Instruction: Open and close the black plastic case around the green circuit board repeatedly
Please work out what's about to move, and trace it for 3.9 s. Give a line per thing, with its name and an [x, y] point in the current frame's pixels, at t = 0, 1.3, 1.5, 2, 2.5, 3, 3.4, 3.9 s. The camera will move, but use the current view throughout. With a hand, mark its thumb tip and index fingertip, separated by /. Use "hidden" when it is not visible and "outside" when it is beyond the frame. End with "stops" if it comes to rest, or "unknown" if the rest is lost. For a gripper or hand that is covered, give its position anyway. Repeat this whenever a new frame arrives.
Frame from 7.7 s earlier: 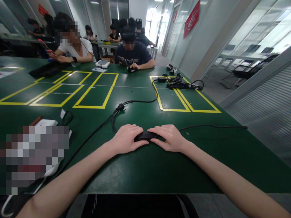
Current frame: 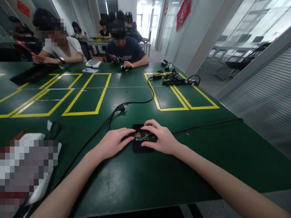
green circuit board with attached black cables: [141, 137] [143, 146] [142, 146] stops
black plastic case lid: [139, 128] [140, 127] [140, 127] [140, 127] [140, 127] [140, 127] [140, 127] [142, 134]
left hand: [132, 138]/[136, 132] [132, 145]/[131, 149] [132, 145]/[131, 149] [129, 148]/[128, 151] [130, 147]/[127, 151] [129, 144]/[128, 147] [135, 141]/[135, 130] [136, 152]/[137, 140]
right hand: [142, 142]/[142, 131] [155, 144]/[160, 146] [155, 143]/[154, 143] [155, 144]/[153, 144] [152, 151]/[155, 148] [151, 148]/[154, 146] [149, 136]/[144, 127] [151, 136]/[148, 137]

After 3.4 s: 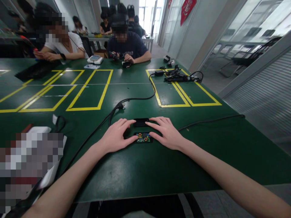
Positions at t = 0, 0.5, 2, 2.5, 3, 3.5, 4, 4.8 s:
black plastic case lid: [141, 122] [143, 128] [144, 129] [144, 129] [144, 132] [144, 137] [144, 137] [144, 140]
left hand: [136, 136]/[136, 125] [136, 146]/[138, 135] [136, 146]/[136, 132] [136, 146]/[137, 130] [136, 146]/[137, 131] [136, 146]/[138, 134] [139, 143]/[139, 135] [139, 144]/[142, 138]
right hand: [150, 131]/[144, 123] [152, 131]/[149, 132] [151, 133]/[148, 129] [151, 133]/[148, 130] [152, 135]/[149, 132] [153, 137]/[150, 137] [151, 144]/[147, 135] [149, 147]/[146, 137]

